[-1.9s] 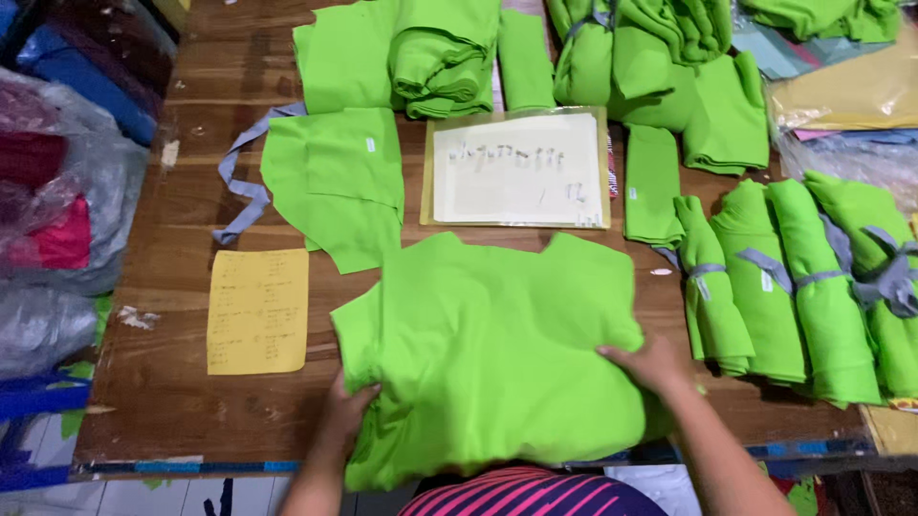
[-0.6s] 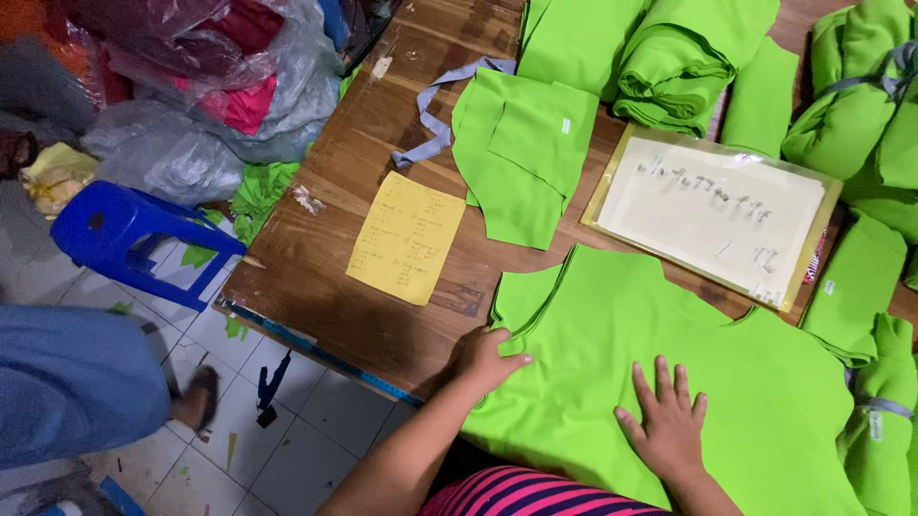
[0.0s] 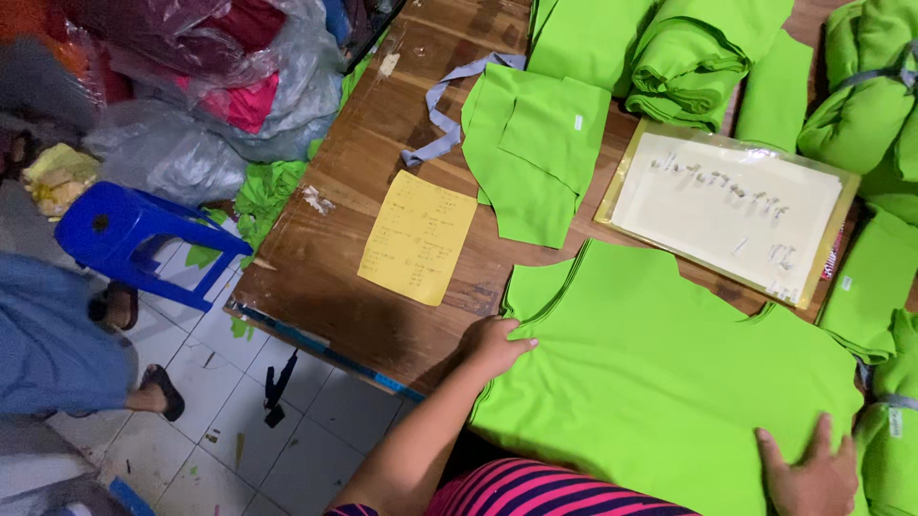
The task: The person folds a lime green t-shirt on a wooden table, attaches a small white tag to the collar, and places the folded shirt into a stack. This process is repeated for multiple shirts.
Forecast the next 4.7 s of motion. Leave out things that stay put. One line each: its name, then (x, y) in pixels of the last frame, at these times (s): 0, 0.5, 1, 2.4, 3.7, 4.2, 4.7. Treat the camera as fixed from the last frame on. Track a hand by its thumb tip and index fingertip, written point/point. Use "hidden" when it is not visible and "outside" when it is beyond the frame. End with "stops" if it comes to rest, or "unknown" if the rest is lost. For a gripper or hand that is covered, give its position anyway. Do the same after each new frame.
stack of lime green shirt panels: (674, 380) (676, 391) (683, 390) (673, 381) (697, 380) (716, 390) (717, 410)
left hand: (537, 351)/(517, 334) (535, 354)/(517, 334) (524, 340)/(511, 335) (519, 342)/(513, 321) (618, 285)/(601, 282) (631, 305)/(630, 295) (647, 343)/(641, 316)
right hand: (761, 440)/(825, 422) (812, 483)/(842, 474) (838, 497)/(853, 493) (578, 326)/(578, 308) (626, 302)/(633, 287) (638, 328)/(649, 313) (632, 359)/(650, 337)

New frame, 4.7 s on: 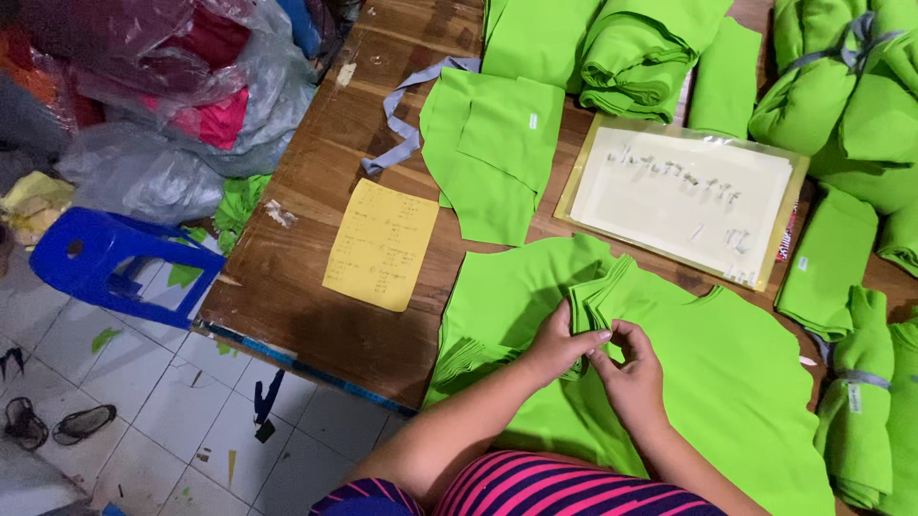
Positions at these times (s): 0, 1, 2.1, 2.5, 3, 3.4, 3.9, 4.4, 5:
stack of lime green shirt panels: (674, 401) (682, 388) (654, 362) (652, 361) (644, 364) (656, 360) (663, 361) (646, 354) (651, 366)
left hand: (604, 339)/(599, 313) (586, 295)/(566, 272) (566, 282)/(582, 274) (612, 317)/(616, 309) (580, 303)/(586, 306) (570, 290)/(575, 292) (569, 289)/(569, 293) (558, 285)/(551, 290) (549, 281)/(554, 279)
right hand: (593, 356)/(610, 333) (625, 329)/(624, 324) (655, 324)/(665, 300) (647, 335)/(642, 302) (672, 336)/(678, 326) (731, 390)/(769, 383) (806, 400)/(799, 385) (741, 348)/(753, 316) (654, 351)/(647, 328)

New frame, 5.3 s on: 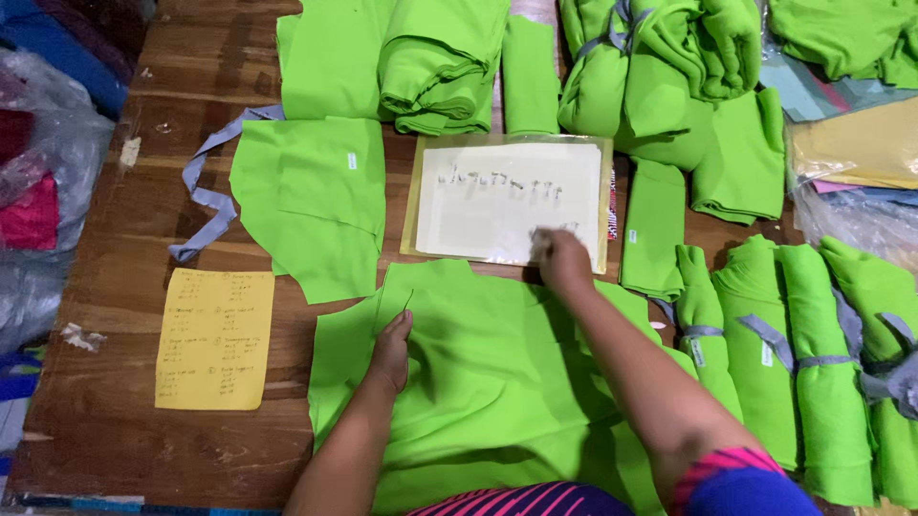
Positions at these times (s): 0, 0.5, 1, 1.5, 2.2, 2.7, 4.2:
stack of lime green shirt panels: (509, 380) (505, 381) (528, 381) (530, 382) (515, 384) (514, 389) (528, 390)
small white label: hidden (542, 224) (451, 331) (451, 332) (451, 334) hidden hidden
small white label: hidden hidden hidden hidden (561, 210) (563, 235) (497, 398)
left hand: (411, 315)/(409, 311) (411, 316)/(408, 313) (414, 315)/(420, 307) (411, 308)/(412, 306) (411, 314)/(408, 313) (458, 360)/(462, 354) (499, 472)/(506, 464)
right hand: (538, 256)/(533, 240) (545, 239)/(542, 234) (465, 333)/(463, 339) (444, 344)/(464, 340) (559, 234)/(563, 228) (561, 246)/(557, 248) (496, 414)/(516, 397)

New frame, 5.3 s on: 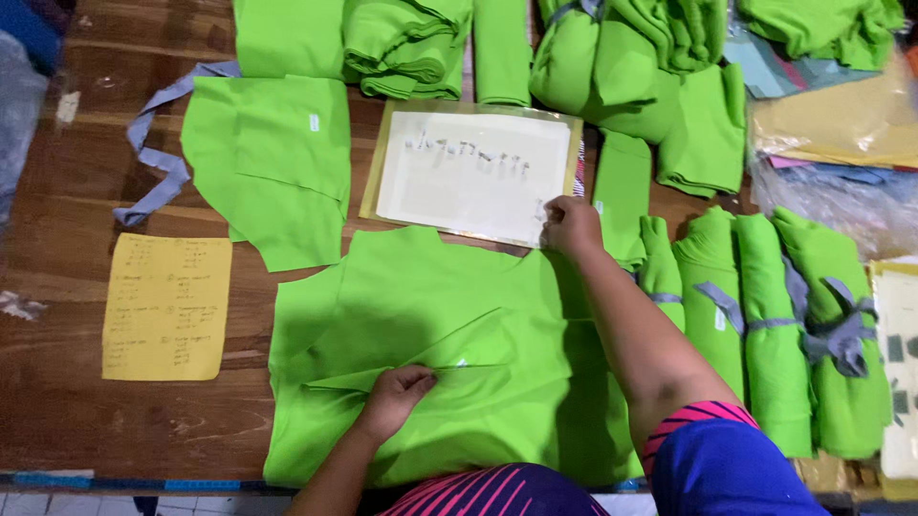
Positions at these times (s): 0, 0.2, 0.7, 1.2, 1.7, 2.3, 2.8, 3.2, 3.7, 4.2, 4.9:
stack of lime green shirt panels: (480, 351) (471, 346) (476, 344) (475, 361) (466, 358) (465, 363) (463, 358) (468, 357) (468, 361) (467, 361) (477, 366)
small white label: hidden hidden (543, 221) (418, 247) (412, 220) (408, 224) (414, 220) (419, 216) (414, 218) (408, 221) (399, 309)
left hand: (436, 387)/(439, 391) (436, 385)/(433, 396) (439, 386)/(441, 381) (452, 423)/(457, 417) (443, 430)/(455, 422) (440, 425)/(450, 418) (443, 423)/(453, 415) (443, 419)/(451, 414) (444, 417)/(451, 408) (444, 416)/(452, 411) (403, 379)/(411, 374)
right hand: (553, 231)/(548, 217) (542, 220)/(541, 216) (547, 222)/(548, 228) (430, 283)/(427, 246) (419, 246)/(419, 214) (429, 238)/(412, 221) (427, 240)/(403, 218) (425, 240)/(418, 211) (432, 248)/(414, 230) (417, 249)/(412, 222) (416, 322)/(408, 313)

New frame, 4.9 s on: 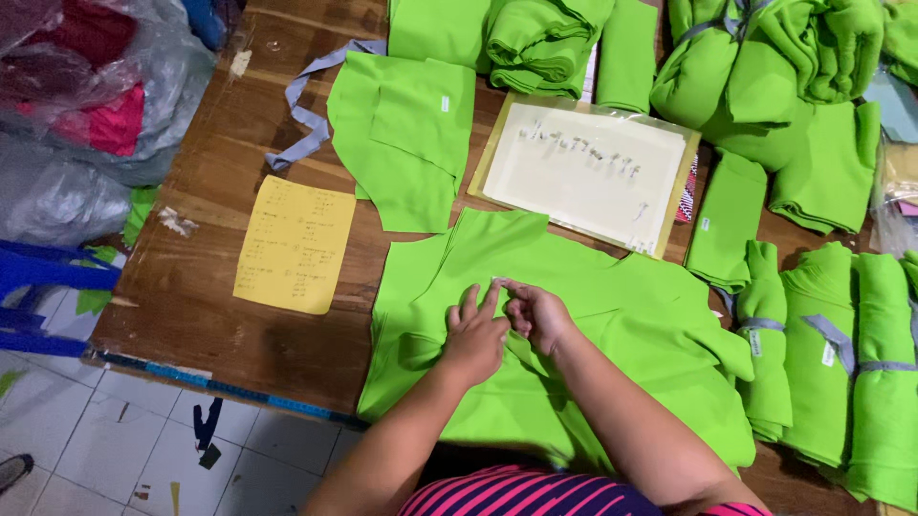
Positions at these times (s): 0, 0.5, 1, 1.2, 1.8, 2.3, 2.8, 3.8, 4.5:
stack of lime green shirt panels: (574, 344) (574, 340) (570, 335) (570, 333) (569, 334) (571, 335) (581, 345) (601, 359) (579, 349)
small bunch of lime green shirt panels: hidden hidden hidden hidden hidden hidden hidden (581, 436) (498, 474)
left hand: (500, 343)/(506, 341) (502, 339)/(510, 336) (504, 340)/(516, 335) (506, 339)/(513, 339) (490, 291)/(493, 286) (497, 268)/(505, 267) (532, 296)/(506, 260) (461, 382)/(460, 354) (484, 513)/(497, 505)
right hand: (515, 295)/(503, 288) (510, 286)/(509, 285) (506, 230)/(499, 222) (498, 227)/(494, 224) (501, 228)/(497, 222) (507, 237)/(506, 232) (552, 295)/(548, 269) outside (425, 401)/(416, 387)

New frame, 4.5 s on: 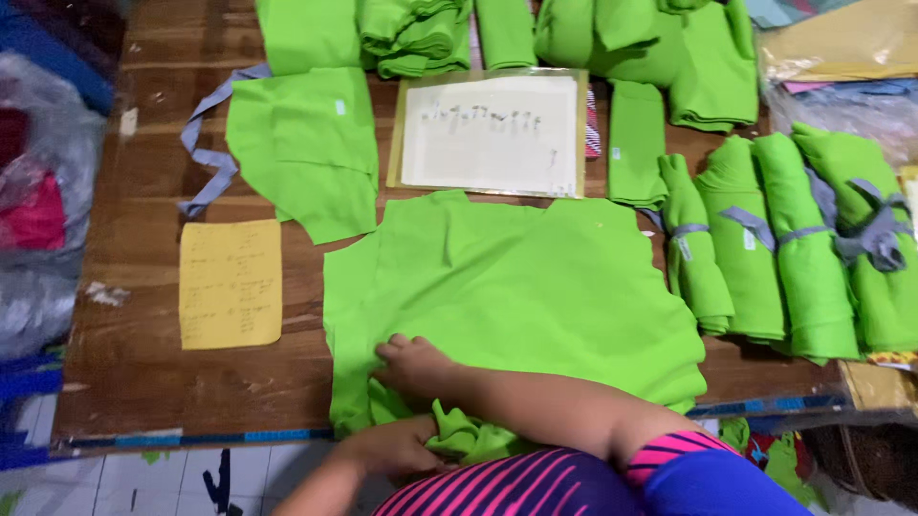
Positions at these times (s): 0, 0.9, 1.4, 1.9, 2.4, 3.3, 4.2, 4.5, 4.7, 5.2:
stack of lime green shirt panels: (531, 301) (612, 282) (615, 301) (697, 312) (681, 315) (761, 421) stops
small bunch of lime green shirt panels: (466, 434) (497, 433) (482, 424) (458, 405) (318, 353) (426, 275) (548, 349) hidden hidden hidden
lime green sleeve pieces: (351, 301) (351, 301) (351, 301) (351, 301) (351, 301) hidden (485, 275) (532, 264) (533, 147) (563, 283)
left hand: (458, 473)/(472, 464) (422, 461)/(436, 437) (451, 433)/(463, 417) (322, 415)/(349, 378) (219, 360)/(252, 305) (104, 221)/(175, 163) (447, 347)/(431, 345) (305, 211)/(276, 199) (189, 114)/(105, 24) (323, 347)/(329, 342)
right hand: (392, 391)/(382, 381) (664, 346)/(669, 332) (494, 337)/(539, 273) (707, 280)/(693, 234) (638, 340)/(659, 283) (670, 290)/(688, 302) (683, 278)/(686, 280) (781, 173)/(762, 160) outside (820, 317)/(812, 287)

